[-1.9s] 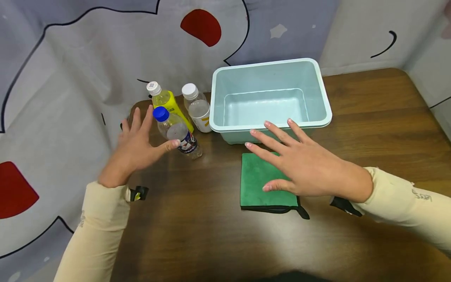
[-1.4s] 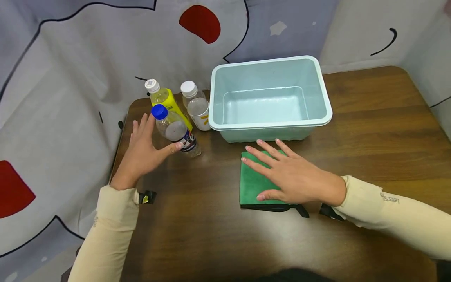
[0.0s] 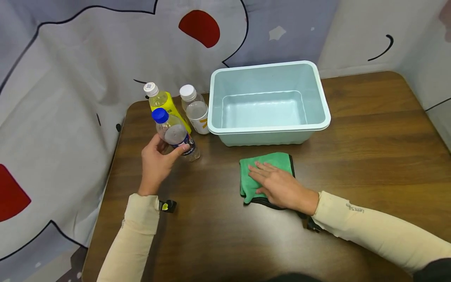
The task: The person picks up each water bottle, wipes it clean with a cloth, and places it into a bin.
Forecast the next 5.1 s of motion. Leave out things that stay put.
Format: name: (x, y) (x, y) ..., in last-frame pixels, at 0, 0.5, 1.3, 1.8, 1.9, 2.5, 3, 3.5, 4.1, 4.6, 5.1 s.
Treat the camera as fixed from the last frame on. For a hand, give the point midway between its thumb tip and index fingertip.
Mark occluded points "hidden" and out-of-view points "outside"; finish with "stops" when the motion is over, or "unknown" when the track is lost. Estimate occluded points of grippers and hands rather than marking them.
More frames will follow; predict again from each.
clear Pepsi bottle with blue cap: (178, 136) (179, 138) (187, 141) (197, 146) (200, 147) (217, 149) (233, 151) (244, 150) (246, 152) stops
green cloth with black trim: (265, 179) (265, 177) (265, 170) (267, 168) (267, 167) (272, 157) (276, 151) (277, 148) (273, 152) (270, 157) (273, 160)
left hand: (178, 137) (180, 140) (187, 144) (197, 149) (200, 150) (219, 155) (234, 157) (245, 159) stops
right hand: (249, 182) (255, 178) (261, 163) (264, 159) (264, 158) (267, 147) (270, 137) (272, 137) (267, 141) (263, 147) (266, 151)

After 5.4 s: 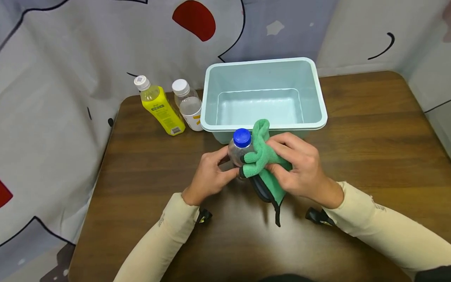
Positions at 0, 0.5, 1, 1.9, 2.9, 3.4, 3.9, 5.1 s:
clear Pepsi bottle with blue cap: (240, 153) (241, 151) (242, 154) (244, 154) (247, 154) (248, 155) (248, 157) (252, 156)
green cloth with black trim: (266, 162) (265, 168) (266, 173) (274, 182) (279, 157) (277, 160) (275, 172) (290, 157)
left hand: (240, 159) (240, 159) (241, 160) (244, 162) (245, 160) (249, 162) stops
right hand: (260, 153) (260, 156) (259, 162) (262, 171) (270, 144) (270, 149) (267, 162) (280, 149)

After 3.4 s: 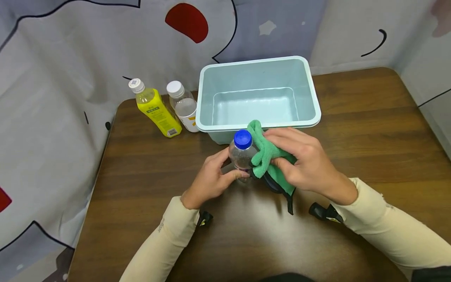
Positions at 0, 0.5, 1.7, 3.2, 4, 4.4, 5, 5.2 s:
green cloth with black trim: (271, 158) (270, 170) (283, 154) (282, 179) (284, 148) (279, 158) (280, 174) (282, 170)
right hand: (264, 148) (262, 161) (274, 147) (269, 173) (279, 139) (273, 152) (271, 162) (276, 158)

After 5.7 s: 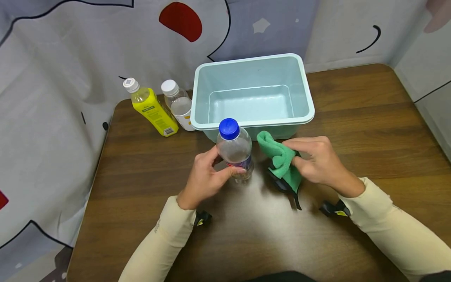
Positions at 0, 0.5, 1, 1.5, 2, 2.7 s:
clear Pepsi bottle with blue cap: (235, 150) (231, 141) (229, 138) (227, 130) (225, 125) (220, 113)
green cloth with black trim: (283, 161) (288, 159) (289, 159) stops
left hand: (239, 158) (235, 152) (233, 150) (231, 144) (229, 139) (225, 129)
right hand: (283, 149) (292, 148) (293, 147) (296, 147) stops

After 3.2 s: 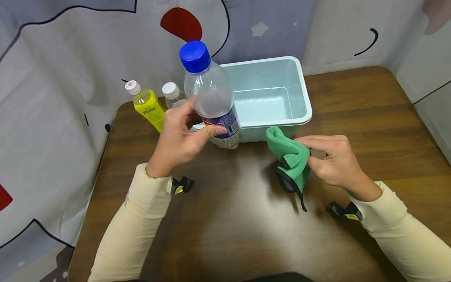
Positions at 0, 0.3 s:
clear Pepsi bottle with blue cap: (212, 99) (210, 88)
left hand: (219, 116) (216, 107)

